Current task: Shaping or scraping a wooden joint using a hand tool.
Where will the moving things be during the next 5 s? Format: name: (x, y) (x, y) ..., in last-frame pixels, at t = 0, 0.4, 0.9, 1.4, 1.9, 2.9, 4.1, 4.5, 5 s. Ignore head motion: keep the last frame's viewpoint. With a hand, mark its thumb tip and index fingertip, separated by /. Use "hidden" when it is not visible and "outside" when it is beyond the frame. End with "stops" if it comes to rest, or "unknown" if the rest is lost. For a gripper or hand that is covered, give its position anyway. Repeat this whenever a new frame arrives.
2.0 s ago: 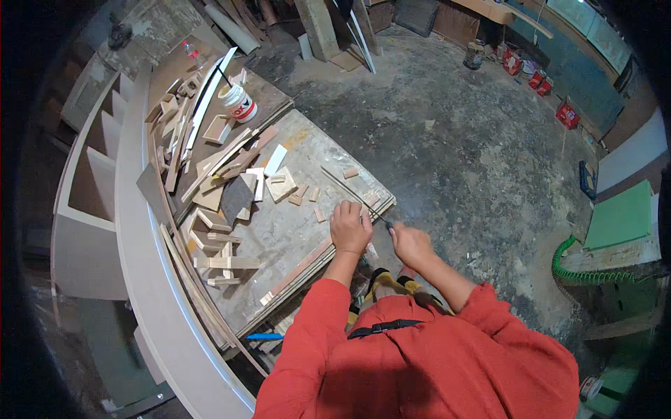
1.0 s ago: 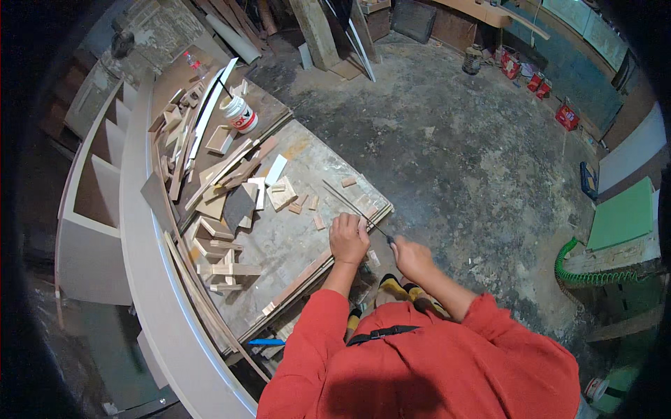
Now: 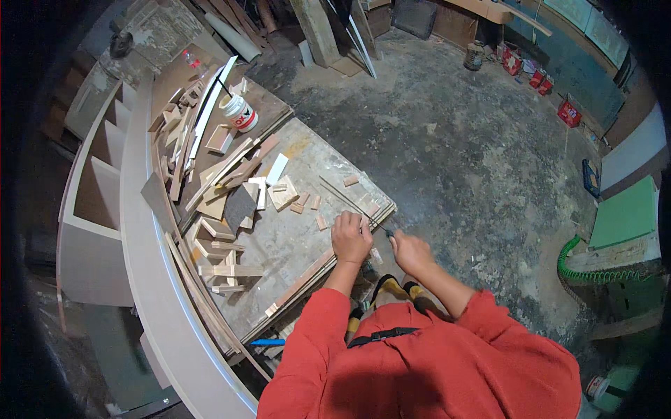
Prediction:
hand saw with dark handle: (360, 209) (361, 211) (361, 210) (357, 208) (350, 202) (361, 213) (347, 195) (349, 200) (356, 206)
right hand: (390, 240)/(398, 241) (392, 242)/(399, 241) (392, 239)/(399, 238) (391, 241)/(398, 241) (383, 234)/(389, 234) (391, 245)/(397, 245) (374, 228)/(381, 226) (379, 233)/(386, 232) (388, 236)/(396, 236)

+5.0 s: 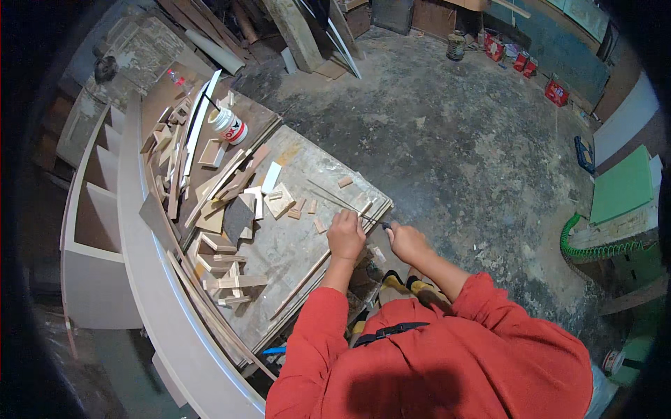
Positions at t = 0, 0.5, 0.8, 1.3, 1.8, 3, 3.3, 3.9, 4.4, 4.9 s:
right hand: (386, 234)/(394, 233) (370, 227)/(377, 226) (388, 244)/(395, 244) (379, 237)/(386, 236) (377, 233)/(384, 233) (388, 241)/(393, 240) (383, 238)/(390, 237) (386, 239)/(391, 237) (381, 238)/(387, 237) (374, 232)/(381, 231)

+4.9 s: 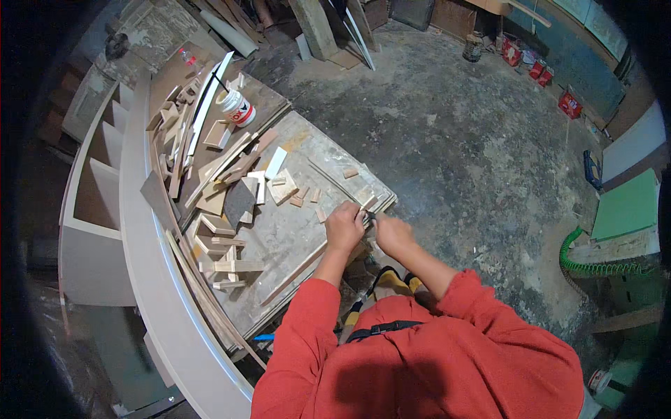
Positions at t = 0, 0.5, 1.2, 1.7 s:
hand saw with dark handle: (345, 191) (343, 190) (344, 188) (338, 176)
long thin wooden strip: (317, 252) (318, 256) (313, 256) (290, 260)
left hand: (362, 212)/(358, 209) (361, 211)/(357, 208) (361, 213)/(357, 209) (349, 229)/(345, 227)
right hand: (376, 226)/(383, 225) (373, 219)/(380, 219) (373, 217)/(378, 220) (371, 207)/(376, 208)

